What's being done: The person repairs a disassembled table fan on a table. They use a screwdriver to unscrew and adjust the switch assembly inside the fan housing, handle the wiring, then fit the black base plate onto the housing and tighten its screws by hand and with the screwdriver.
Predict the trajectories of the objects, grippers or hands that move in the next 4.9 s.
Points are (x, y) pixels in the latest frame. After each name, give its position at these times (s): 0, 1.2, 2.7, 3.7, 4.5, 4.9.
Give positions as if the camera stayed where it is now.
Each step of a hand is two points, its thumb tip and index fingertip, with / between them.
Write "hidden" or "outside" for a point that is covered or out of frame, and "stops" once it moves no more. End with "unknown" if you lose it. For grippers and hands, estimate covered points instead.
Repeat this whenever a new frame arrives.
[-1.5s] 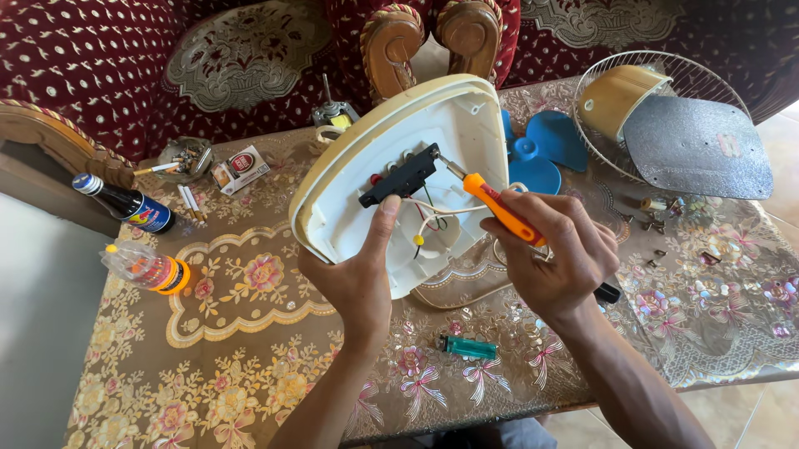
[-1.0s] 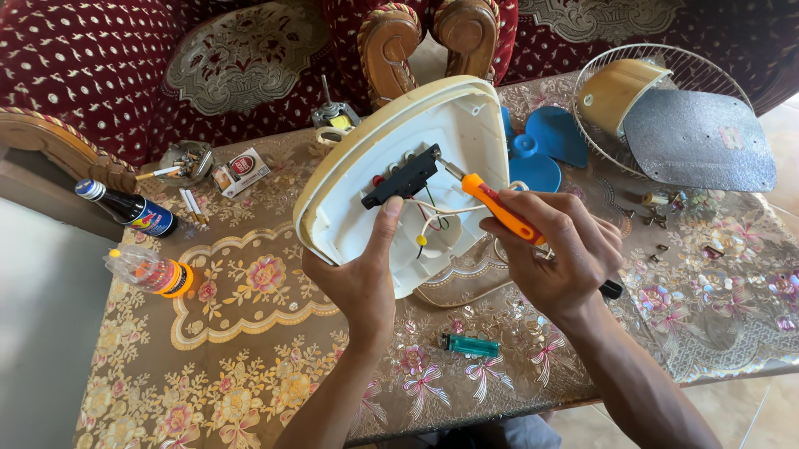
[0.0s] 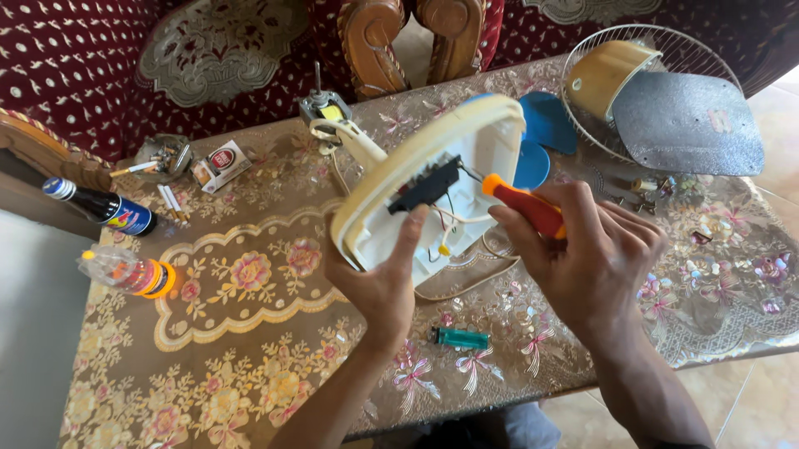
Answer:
cream plastic fan base housing with switch: (428, 190) (428, 181) (414, 172) stops
orange and red screwdriver: (519, 202) (522, 199) (509, 195) stops
left hand: (417, 211)/(378, 194) (417, 209)/(378, 194) (404, 203)/(364, 186) (401, 200)/(362, 184) (400, 199)/(365, 184) (403, 199)/(369, 184)
right hand: (495, 208)/(534, 197) (520, 212)/(561, 182) (507, 211)/(555, 192) (504, 218)/(559, 190) (498, 215)/(554, 194) (504, 209)/(550, 192)

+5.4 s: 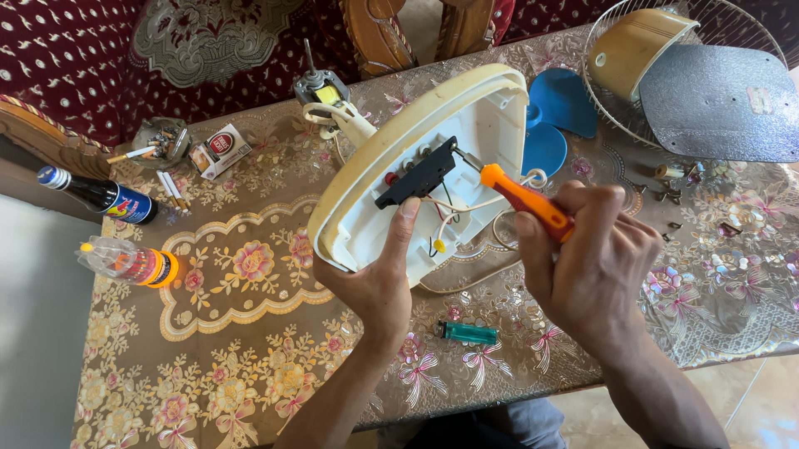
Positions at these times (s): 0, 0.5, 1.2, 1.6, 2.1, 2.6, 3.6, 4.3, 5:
cream plastic fan base housing with switch: (421, 172) (421, 172) (428, 172) (429, 172) (426, 169) (424, 167) (428, 171) (442, 179) (483, 211)
orange and red screwdriver: (521, 197) (521, 201) (525, 201) (529, 193) (527, 194) (523, 198) (530, 194) (531, 204) (542, 231)
left hand: (408, 206)/(370, 188) (410, 206)/(372, 190) (416, 207)/(374, 189) (416, 206)/(378, 188) (415, 205)/(376, 186) (414, 204)/(374, 187) (417, 206)/(379, 188) (431, 213)/(390, 197) (466, 237)/(431, 228)
right hand: (521, 211)/(568, 201) (515, 219)/(567, 204) (524, 214)/(573, 197) (521, 200)/(578, 210) (531, 207)/(579, 199) (516, 228)/(578, 190) (528, 212)/(585, 193) (529, 215)/(565, 206) (549, 233)/(545, 229)

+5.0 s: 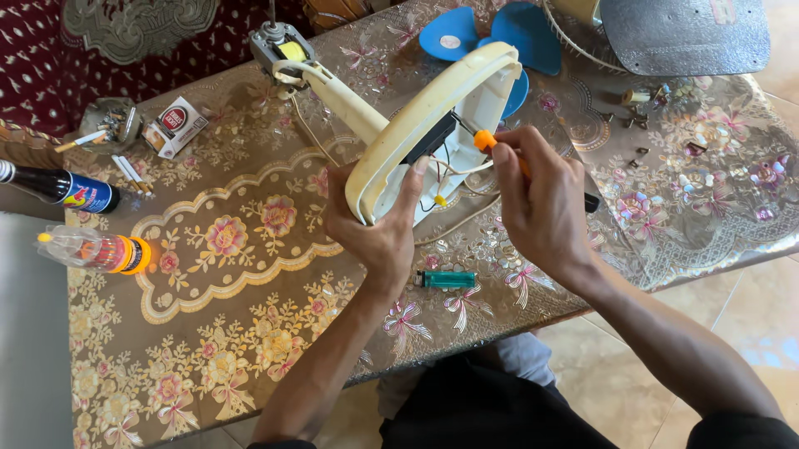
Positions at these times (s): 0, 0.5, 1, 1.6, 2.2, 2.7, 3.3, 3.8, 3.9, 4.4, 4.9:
cream plastic fan base housing with switch: (433, 133) (419, 147) (411, 149) (410, 148) (396, 145) (379, 146) (370, 153) (398, 149) (402, 145) (413, 139) (411, 138)
orange and red screwdriver: (494, 147) (526, 233) (532, 256) (532, 256) (532, 256) (532, 256) (532, 256) (532, 256) (518, 255) (464, 204) (444, 196)
left hand: (420, 164)/(384, 159) (410, 172)/(355, 158) (395, 176)/(346, 158) (364, 177)/(333, 156) (372, 171)/(361, 174) (366, 170)/(351, 167) (368, 178)/(349, 174) (378, 170)/(359, 170) (381, 166)/(360, 167) (389, 167)/(364, 171) (380, 167)/(361, 167)
right hand: (499, 146)/(497, 145) (526, 235)/(532, 227) (642, 194)/(642, 189) (649, 151)/(649, 144) (395, 174)/(395, 169) (388, 173)/(387, 167) (366, 165)/(406, 139) (488, 262)/(515, 238) (502, 264)/(519, 246) (450, 210)/(464, 201) (430, 199)/(440, 189)

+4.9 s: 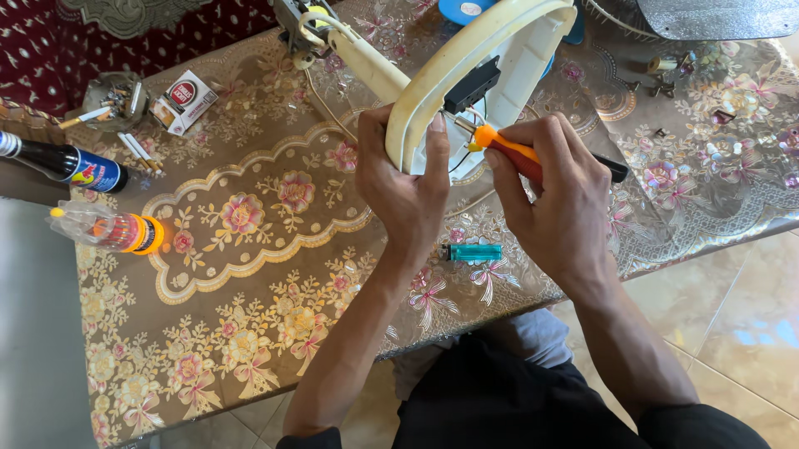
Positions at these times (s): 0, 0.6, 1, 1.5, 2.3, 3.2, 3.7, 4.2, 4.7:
orange and red screwdriver: (506, 148) (502, 153) (500, 148) (494, 157) (497, 149) (494, 148) (490, 157) (492, 158) (485, 167)
right hand: (493, 150)/(507, 138) (488, 154)/(501, 143) (491, 157)/(503, 140) (462, 162)/(502, 117) (495, 150)/(506, 142) (494, 147)/(512, 145) (477, 166)/(505, 150) (491, 156)/(502, 155) (518, 153)/(486, 180)

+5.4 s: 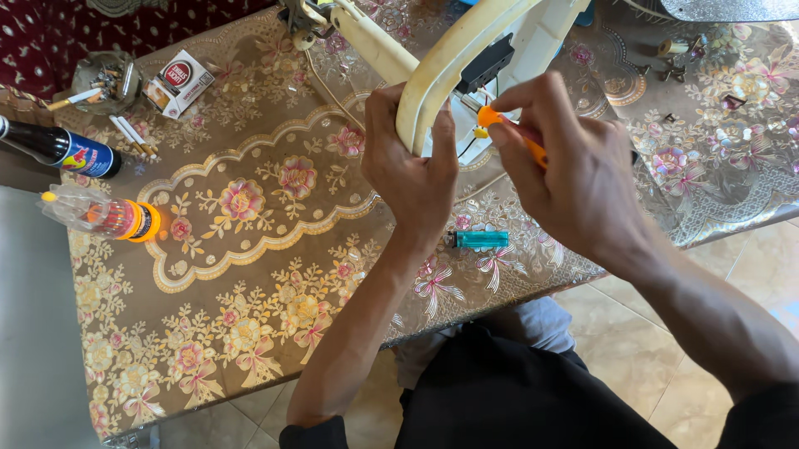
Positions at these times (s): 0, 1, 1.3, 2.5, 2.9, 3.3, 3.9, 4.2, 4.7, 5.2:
orange and red screwdriver: (509, 131) (490, 145) (490, 121) (497, 127) (490, 127) (489, 139) (484, 123) (490, 124) (493, 142) (478, 128)
right hand: (495, 128)/(513, 108) (462, 144)/(494, 116) (483, 125)/(515, 130) (486, 132)/(504, 124) (491, 123)/(500, 125) (504, 122)/(483, 138) (481, 131)/(493, 129) (498, 107)/(495, 109) (506, 113)/(488, 121) (475, 132)/(485, 120)

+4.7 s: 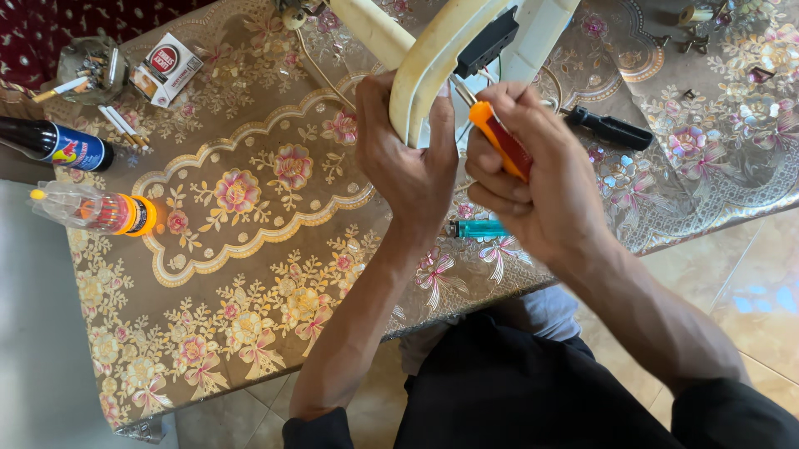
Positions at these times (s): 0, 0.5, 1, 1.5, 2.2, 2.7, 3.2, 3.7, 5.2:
orange and red screwdriver: (496, 131) (479, 115) (488, 130) (500, 121) (492, 129) (497, 126) (494, 118) (485, 124) (572, 194)
left hand: (439, 86)/(420, 88) (445, 84)/(421, 92) (439, 84)/(418, 90) (441, 85)/(419, 87) (441, 84)/(419, 91) (443, 87)/(420, 86) (441, 88)/(416, 88) (439, 86)/(415, 91) (439, 88)/(388, 55)
right hand: (509, 99)/(490, 108) (475, 120)/(487, 107) (492, 104)/(487, 116) (480, 124)/(499, 95) (498, 107)/(494, 114) (482, 122)/(498, 101) (470, 115)/(489, 102) (489, 101)/(492, 121) (777, 53)/(760, 42)

